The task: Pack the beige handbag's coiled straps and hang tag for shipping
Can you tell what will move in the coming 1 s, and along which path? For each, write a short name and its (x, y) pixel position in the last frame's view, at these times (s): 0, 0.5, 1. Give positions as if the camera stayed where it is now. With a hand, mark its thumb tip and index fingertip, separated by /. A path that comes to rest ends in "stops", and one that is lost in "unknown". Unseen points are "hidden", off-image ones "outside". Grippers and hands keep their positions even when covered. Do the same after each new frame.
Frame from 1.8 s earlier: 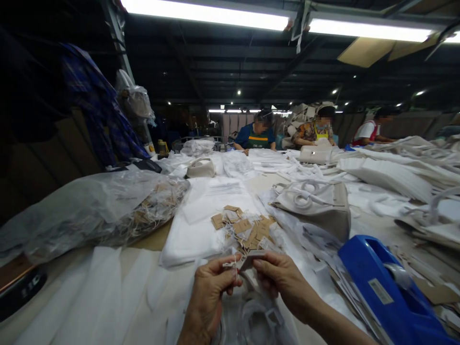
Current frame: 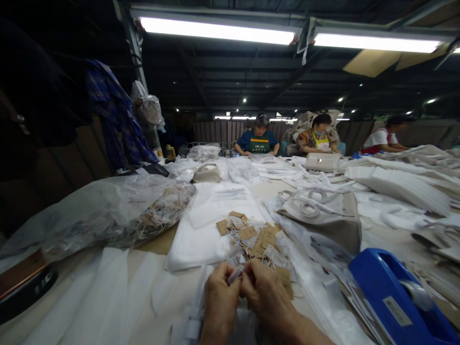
brown hang tag with string: (236, 274) (240, 275) (243, 292)
right hand: (245, 278)/(244, 287) (251, 269)/(249, 276) (258, 277)/(256, 283)

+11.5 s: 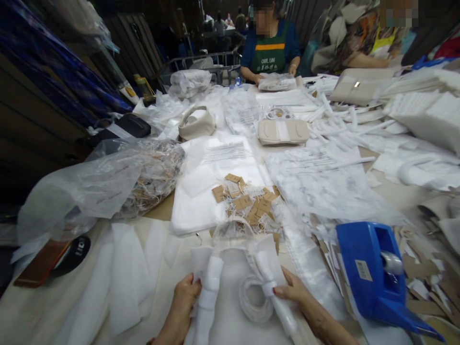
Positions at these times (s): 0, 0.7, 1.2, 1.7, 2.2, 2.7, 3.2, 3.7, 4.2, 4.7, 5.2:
beige handbag: (236, 307) outside outside outside outside outside stops
coiled wrapped strap: hidden hidden hidden (262, 268) (262, 268) (262, 268) (262, 268) (260, 264) (251, 260) (244, 258) (251, 254)
left hand: (209, 277)/(207, 278) outside/(189, 301) outside (210, 322)/(208, 319) (208, 317)/(202, 309) (219, 289)/(208, 270) (210, 287)/(204, 271) (236, 287)/(246, 290) (229, 288)/(238, 270) (238, 244)/(238, 247) unknown
right hand: (275, 288)/(263, 268) (270, 283)/(267, 268) outside/(288, 338) (275, 308)/(275, 297) (237, 341)/(235, 316) (236, 343)/(233, 317) (235, 342)/(233, 317) (276, 280)/(280, 261) (263, 267)/(260, 263) (260, 268)/(262, 256) outside

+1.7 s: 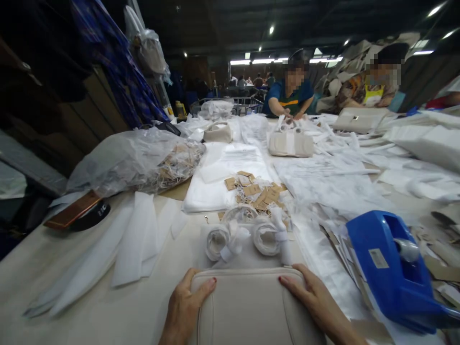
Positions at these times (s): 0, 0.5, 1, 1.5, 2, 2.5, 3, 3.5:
beige handbag: (248, 305) (239, 279) (256, 303) stops
coiled wrapped strap: (267, 238) (267, 238) (267, 238) (267, 238) (267, 235) (257, 239) (250, 237) (257, 236)
left hand: (213, 276)/(208, 282) (210, 275)/(204, 274) (224, 251)/(216, 230) (217, 241)/(212, 233) (241, 252)/(251, 259) (235, 247)/(245, 233) (247, 216)/(245, 224) unknown
right hand: (281, 274)/(281, 274) (239, 301)/(238, 276) (237, 300)/(236, 276) (237, 301)/(237, 275) (283, 242)/(287, 228) (269, 238)/(267, 237) (266, 242)/(270, 229) outside

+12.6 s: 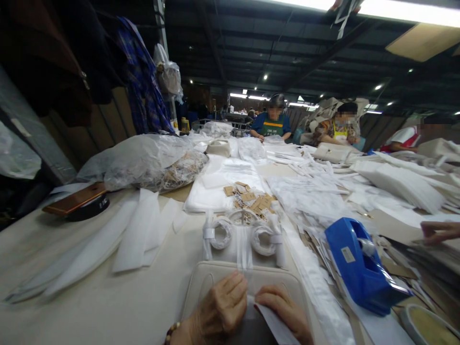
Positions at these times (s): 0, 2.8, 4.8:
left hand: (243, 300)/(250, 296) (242, 286)/(248, 271) (237, 293)/(250, 265)
right hand: (279, 337)/(257, 307) (249, 253)/(246, 255) unknown

